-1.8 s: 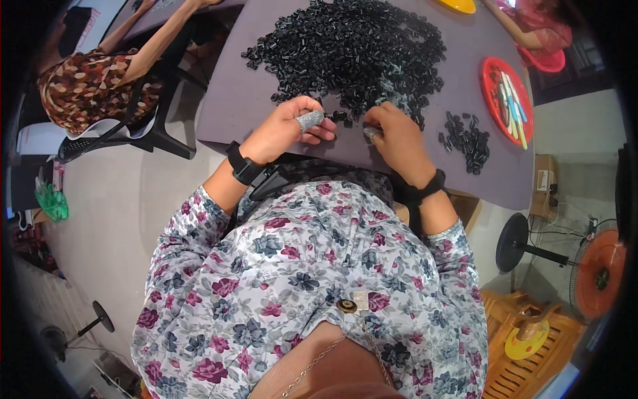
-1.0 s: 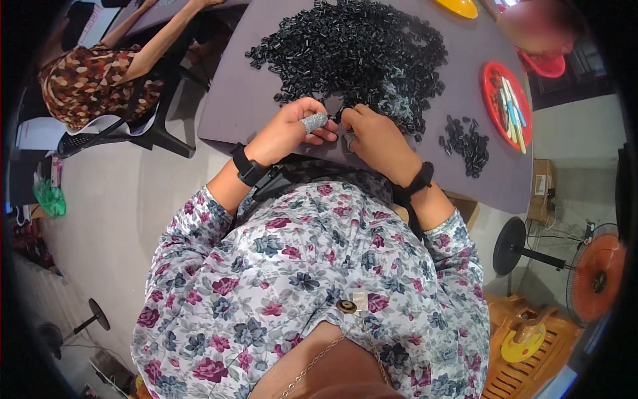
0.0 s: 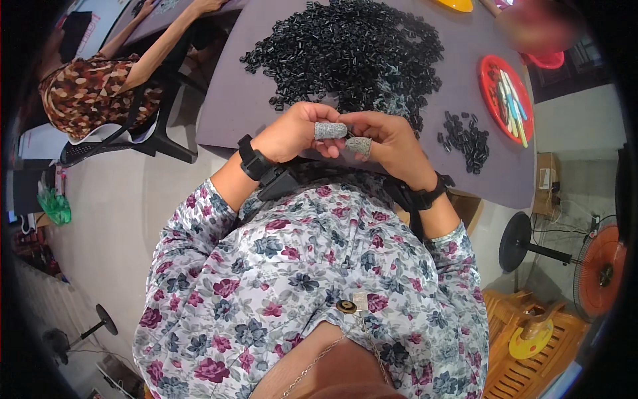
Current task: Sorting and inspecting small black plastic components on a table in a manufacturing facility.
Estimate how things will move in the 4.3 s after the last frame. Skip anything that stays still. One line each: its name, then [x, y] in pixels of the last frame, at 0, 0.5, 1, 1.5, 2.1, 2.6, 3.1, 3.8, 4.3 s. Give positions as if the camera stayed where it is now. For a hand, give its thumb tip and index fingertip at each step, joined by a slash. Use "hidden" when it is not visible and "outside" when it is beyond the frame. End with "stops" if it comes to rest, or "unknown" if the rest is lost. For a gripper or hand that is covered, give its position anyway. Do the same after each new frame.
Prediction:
small black plastic piece: [350, 131] hidden hidden hidden hidden hidden hidden [376, 42] hidden
left hand: [334, 126]/[345, 127] [343, 131]/[351, 135] [349, 114]/[359, 118] [354, 88]/[359, 92] [345, 91]/[357, 93] [338, 102]/[351, 105] [360, 68]/[370, 89] [401, 156]/[412, 139] [370, 131]/[379, 111]
right hand: [363, 147]/[342, 123] [365, 151]/[344, 132] [374, 134]/[355, 113] [370, 106]/[356, 89] [366, 105]/[356, 86] [356, 111]/[358, 99] [391, 66]/[386, 77] [356, 45]/[373, 36] [384, 77]/[390, 72]

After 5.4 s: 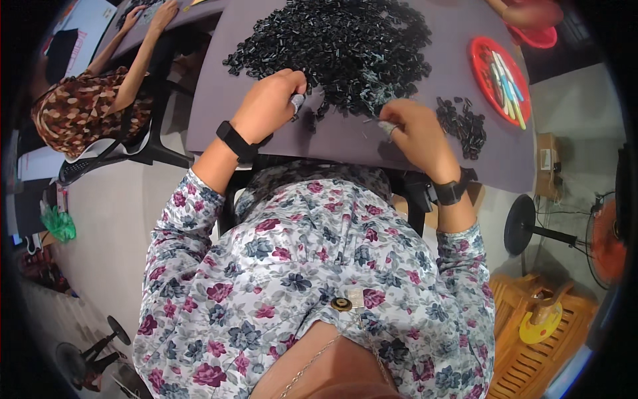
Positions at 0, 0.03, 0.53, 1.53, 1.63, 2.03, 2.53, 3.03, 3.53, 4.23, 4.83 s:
left hand: [286, 100]/[298, 91] [285, 101]/[299, 91] [298, 109]/[318, 99] [337, 157]/[393, 153] [338, 157]/[396, 151] [339, 157]/[397, 154] [315, 118]/[339, 102] [300, 91]/[313, 85] [288, 94]/[305, 82] [294, 104]/[307, 96] [291, 104]/[308, 97]
right hand: [388, 124]/[390, 116] [383, 127]/[384, 120] [368, 132]/[367, 122] [358, 81]/[358, 76] [357, 81]/[357, 75] [355, 81]/[355, 78] [356, 104]/[353, 95] [367, 129]/[359, 121] [377, 128]/[372, 124] [385, 129]/[379, 123] [373, 124]/[366, 111]

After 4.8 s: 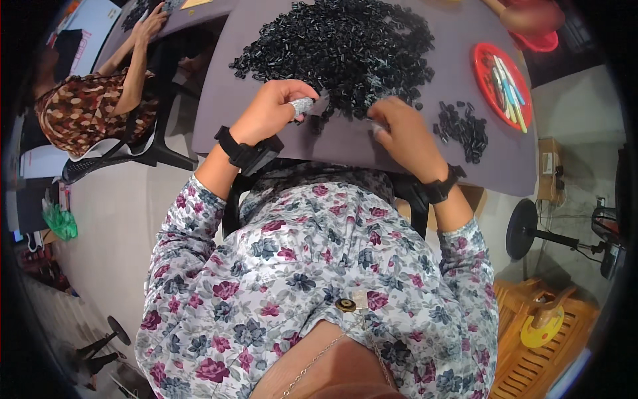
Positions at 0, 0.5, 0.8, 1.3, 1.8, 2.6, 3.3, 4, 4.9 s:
small black plastic piece: [316, 102] [314, 106] [314, 109] [312, 113] [320, 115] [334, 118] [331, 99] [323, 106] [337, 116]
left hand: [297, 107]/[313, 100] [299, 113]/[314, 105] [299, 116]/[314, 107] [299, 118]/[310, 112] [303, 117]/[317, 111] [316, 122]/[332, 115] [319, 102]/[326, 98] [311, 108]/[319, 104] [324, 122]/[336, 115]
right hand: [378, 128]/[371, 116] [370, 114]/[355, 105] [376, 124]/[367, 118] [373, 128]/[363, 119] [363, 129]/[358, 120] [347, 127]/[343, 116] [346, 99]/[341, 97] [351, 117]/[343, 107] [355, 118]/[343, 111]

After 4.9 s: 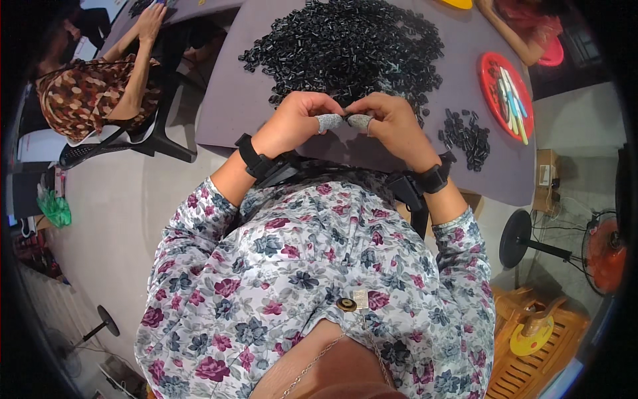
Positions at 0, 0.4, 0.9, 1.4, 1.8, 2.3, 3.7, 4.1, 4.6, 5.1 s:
left hand: [331, 122]/[343, 116] [326, 121]/[343, 115] [328, 123]/[346, 114] [333, 124]/[349, 113] [336, 124]/[350, 116] [341, 118]/[352, 102] [323, 142]/[364, 115] [328, 101]/[341, 84] [330, 121]/[351, 114] [330, 124]/[347, 117]
right hand: [362, 120]/[351, 112] [364, 124]/[353, 117] [366, 126]/[354, 119] [365, 126]/[357, 120] [366, 125]/[357, 118] [354, 133]/[341, 116] [351, 156]/[350, 142] [388, 132]/[400, 128] [457, 133]/[466, 135] [396, 145]/[396, 136]

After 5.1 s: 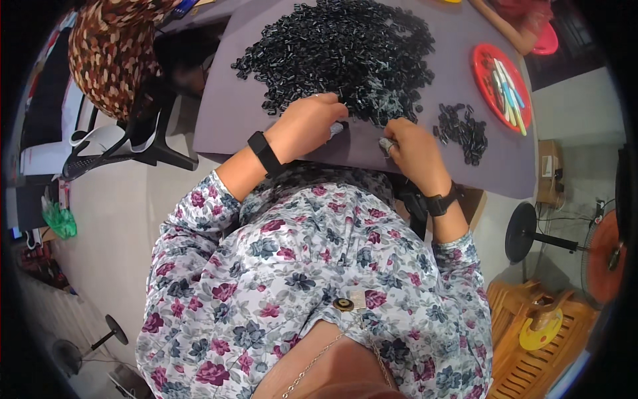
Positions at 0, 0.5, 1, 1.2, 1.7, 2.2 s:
left hand: [324, 125]/[340, 118] [330, 130]/[342, 124] [294, 103]/[310, 93] [302, 112]/[321, 102] [312, 122]/[326, 113] [333, 117]/[343, 113]
right hand: [391, 143]/[390, 134] [388, 143]/[390, 136] [390, 142]/[383, 133] [392, 142]/[383, 133] [389, 142]/[382, 135] [373, 125]/[364, 117]

